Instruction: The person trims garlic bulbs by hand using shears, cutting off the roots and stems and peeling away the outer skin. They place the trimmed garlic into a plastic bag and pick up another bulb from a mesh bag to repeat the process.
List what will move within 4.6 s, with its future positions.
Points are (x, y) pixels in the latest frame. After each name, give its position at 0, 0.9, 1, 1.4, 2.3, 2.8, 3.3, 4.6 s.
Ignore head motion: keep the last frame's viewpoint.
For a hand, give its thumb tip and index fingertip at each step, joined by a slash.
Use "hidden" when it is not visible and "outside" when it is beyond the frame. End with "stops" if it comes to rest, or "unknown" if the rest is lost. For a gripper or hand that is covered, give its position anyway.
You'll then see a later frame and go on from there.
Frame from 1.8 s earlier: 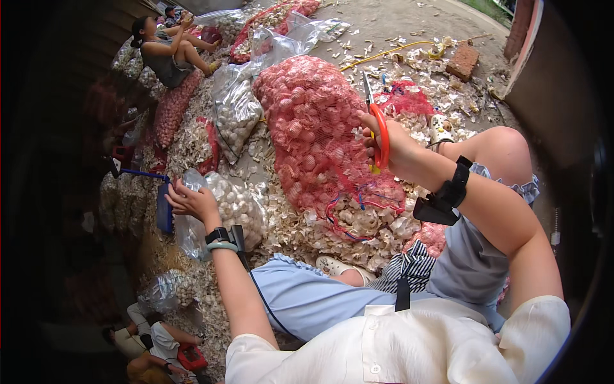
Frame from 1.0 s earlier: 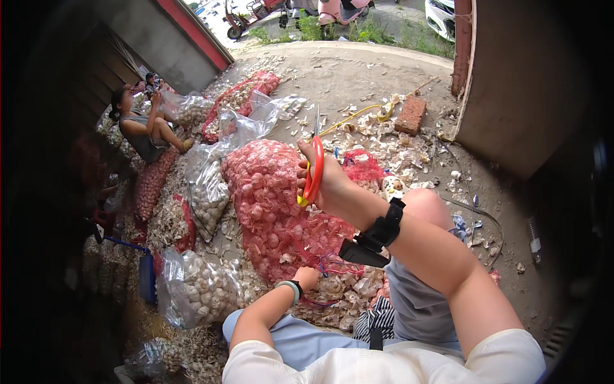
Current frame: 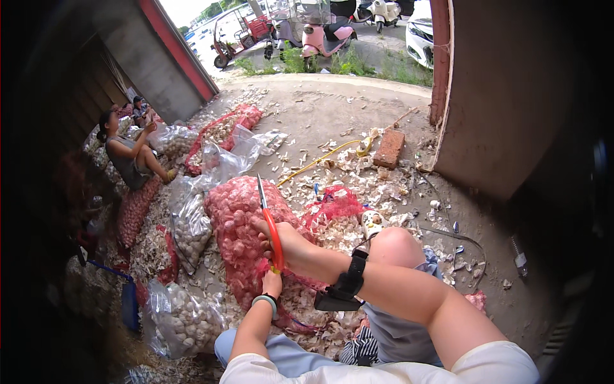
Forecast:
red and yellow handled shears: (269, 219) (255, 234) (248, 238) (251, 249) (239, 273) (239, 273) (244, 272) (245, 281)
garlic bulb: hidden hidden hidden hidden (230, 291) (230, 294) (243, 293) (208, 289)
left hand: (278, 273)/(276, 271) (265, 274)/(266, 274) (262, 275)/(263, 276) (261, 308)/(260, 308) (213, 288)/(220, 288) (223, 298)/(220, 290) (237, 296)/(232, 282) (220, 286)/(197, 281)
right hand: (253, 216)/(258, 232) (238, 234)/(246, 254) (233, 239)/(242, 259) (234, 250)/(246, 266) (232, 297)/(237, 288) (230, 293)/(237, 288) (237, 290)/(242, 288) (251, 301)/(261, 277)

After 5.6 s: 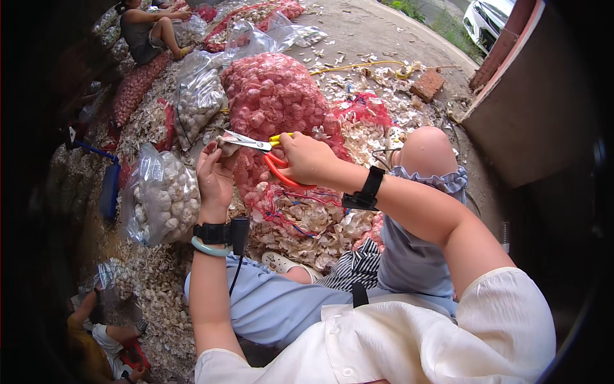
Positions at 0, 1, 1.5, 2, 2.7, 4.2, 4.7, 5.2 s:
red and yellow handled shears: (269, 148) (276, 147) (275, 153) (274, 139) (287, 127) (268, 150) (271, 155) (270, 161)
garlic bulb: (226, 145) (221, 142) (222, 144) (240, 142) (256, 154) (213, 147) (216, 149) (221, 148)
left hand: (216, 149)/(214, 139) (228, 151)/(210, 138) (231, 154)/(211, 138) (240, 152)/(232, 134) (238, 148)/(241, 150) (197, 148)/(209, 139) (203, 149)/(208, 143) (206, 141)/(219, 137)
right hand: (267, 173)/(286, 144) (285, 161)/(295, 144) (279, 168)/(295, 155) (263, 156)/(282, 153) (260, 156)/(273, 147) (272, 168)/(283, 141) (280, 167)/(290, 154) (266, 173)/(285, 167)

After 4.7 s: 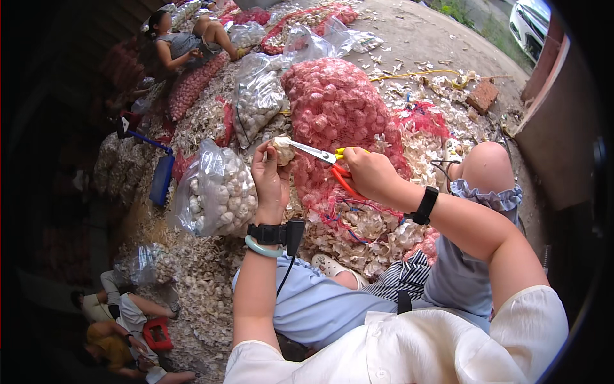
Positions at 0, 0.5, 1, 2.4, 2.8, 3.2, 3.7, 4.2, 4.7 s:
red and yellow handled shears: (334, 159) (333, 165) (336, 134) (349, 140) (345, 137) (353, 133) (353, 133) (353, 136) (362, 129)
garlic bulb: (281, 150) (285, 149) (317, 159) (326, 171) (326, 170) (323, 163) (322, 163) (327, 168) (326, 152)
left hand: (268, 149)/(273, 144) (271, 142)/(283, 139) (305, 153)/(321, 148) (312, 156)/(321, 157) (315, 152)/(324, 163) (304, 146)/(303, 147) (318, 151)/(322, 150) (309, 151)/(325, 158) (326, 150)/(330, 156)
right hand: (342, 172)/(352, 160) (329, 177)/(347, 173) (323, 164)/(338, 144) (333, 174)/(341, 155) (329, 172)/(334, 151) (330, 156)/(333, 150) (329, 154)/(343, 148) (333, 157)/(341, 150) (338, 143)/(345, 142)

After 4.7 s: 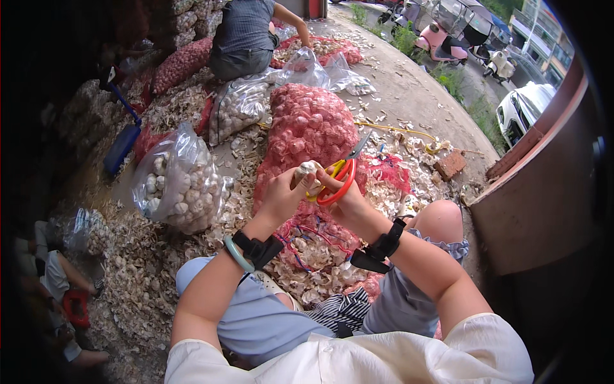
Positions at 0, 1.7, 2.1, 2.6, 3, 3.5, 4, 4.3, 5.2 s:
red and yellow handled shears: (347, 163) (344, 163) (338, 163) (342, 161) (344, 154) (334, 156) (323, 166) (332, 164) (364, 156)
garlic bulb: (307, 174) (311, 183) (309, 197) (304, 188) (306, 184) (306, 187) (305, 188) (314, 190) (319, 180)
left hand: (309, 172)/(307, 179) (289, 163)/(297, 167) (313, 178)/(317, 188) (316, 187)/(312, 181) (317, 192)/(312, 179) (310, 177)/(313, 182) (290, 170)/(311, 177) (301, 177)/(310, 184) (302, 169)/(310, 172)
right hand: (322, 169)/(327, 170) (314, 180)/(327, 173) (315, 179)/(327, 173) (317, 176)/(329, 170) (319, 168)/(331, 162) (317, 180)/(325, 169) (305, 188)/(316, 177) (313, 178)/(321, 175) (336, 162)/(347, 164)

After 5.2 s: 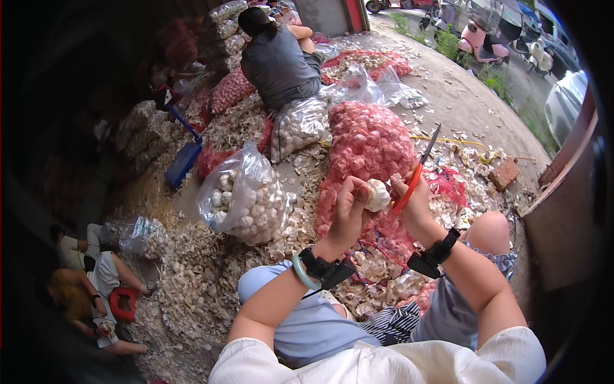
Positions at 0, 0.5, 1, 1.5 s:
red and yellow handled shears: (417, 171) (389, 175) (405, 173) (406, 176)
left hand: (360, 186)/(367, 188) (356, 185)/(363, 186) (383, 198)/(380, 185) (371, 190)/(370, 187)
right hand: (392, 177)/(402, 179) (372, 188)/(377, 184) (384, 181)/(394, 184) (384, 183)/(392, 190)

